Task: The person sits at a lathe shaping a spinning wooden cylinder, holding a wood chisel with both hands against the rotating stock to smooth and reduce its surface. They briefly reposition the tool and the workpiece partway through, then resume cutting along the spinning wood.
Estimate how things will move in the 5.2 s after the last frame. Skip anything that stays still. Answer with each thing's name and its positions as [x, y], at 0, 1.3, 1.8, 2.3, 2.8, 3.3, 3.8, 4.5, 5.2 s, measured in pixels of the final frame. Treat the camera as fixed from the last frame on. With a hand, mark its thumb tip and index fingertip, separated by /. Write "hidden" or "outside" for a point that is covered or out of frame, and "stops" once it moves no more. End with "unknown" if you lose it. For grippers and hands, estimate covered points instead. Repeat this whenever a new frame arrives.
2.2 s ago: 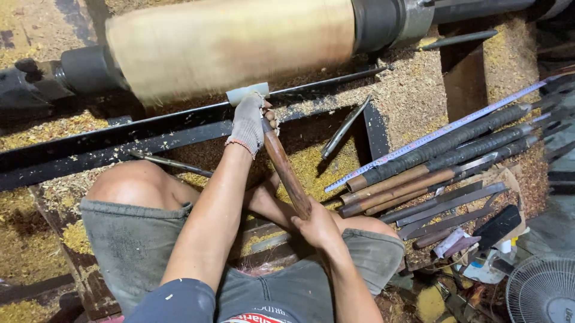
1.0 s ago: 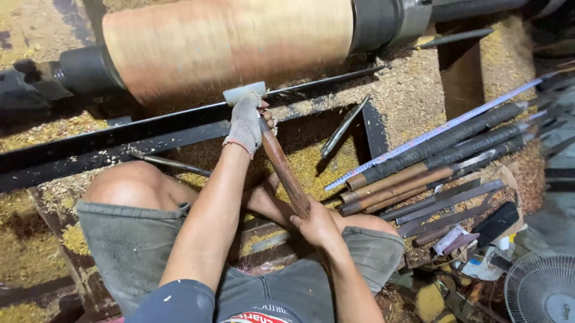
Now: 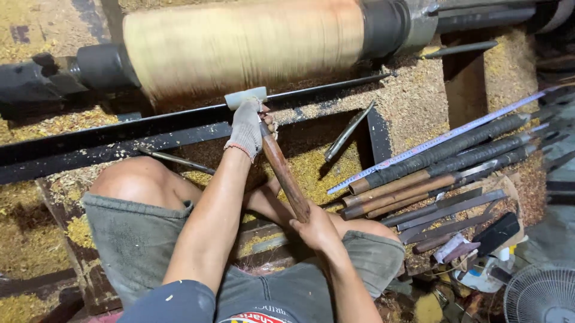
wide-bladed chisel with wooden handle: [275, 157] [275, 158] [270, 158] [271, 158] [269, 159] [269, 158] [265, 159] [258, 162] [262, 159]
left hand: [260, 103]/[264, 108] [260, 102]/[265, 108] [256, 105]/[258, 108] [258, 105]/[258, 109] [252, 105]/[255, 109] [254, 104]/[257, 108] [250, 104]/[254, 109] stops
right hand: [292, 222]/[299, 203] [291, 222]/[301, 202] [288, 222]/[296, 204] [287, 222]/[296, 204] [287, 223]/[295, 204] [286, 222]/[295, 203] [282, 224]/[290, 203] [274, 229]/[285, 208] [277, 226]/[287, 206]

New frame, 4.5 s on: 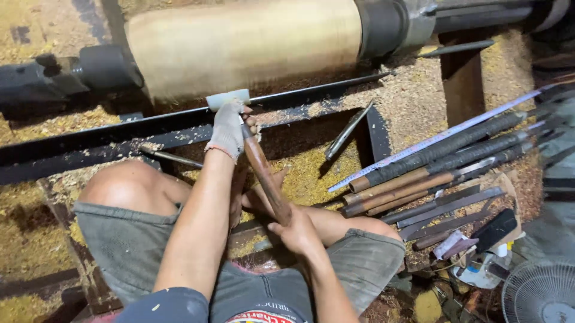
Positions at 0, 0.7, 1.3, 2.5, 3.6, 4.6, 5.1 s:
wide-bladed chisel with wooden handle: [257, 160] [261, 157] [266, 156] [272, 157] [274, 156] [258, 157] [257, 158]
left hand: [243, 102]/[248, 109] [245, 101]/[252, 108] [249, 100]/[256, 107] [263, 102]/[267, 107] [265, 100]/[271, 105] [249, 105]/[243, 112] [248, 104]/[241, 111]

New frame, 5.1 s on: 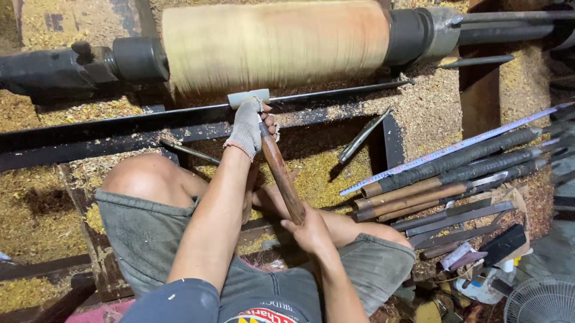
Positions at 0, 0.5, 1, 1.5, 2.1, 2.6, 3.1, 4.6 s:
left hand: [267, 105]/[261, 112] [268, 105]/[262, 113] [261, 107]/[259, 113] [263, 106]/[260, 112] [260, 106]/[257, 112] [261, 105]/[261, 111] [264, 99]/[262, 105] [254, 102]/[253, 107]

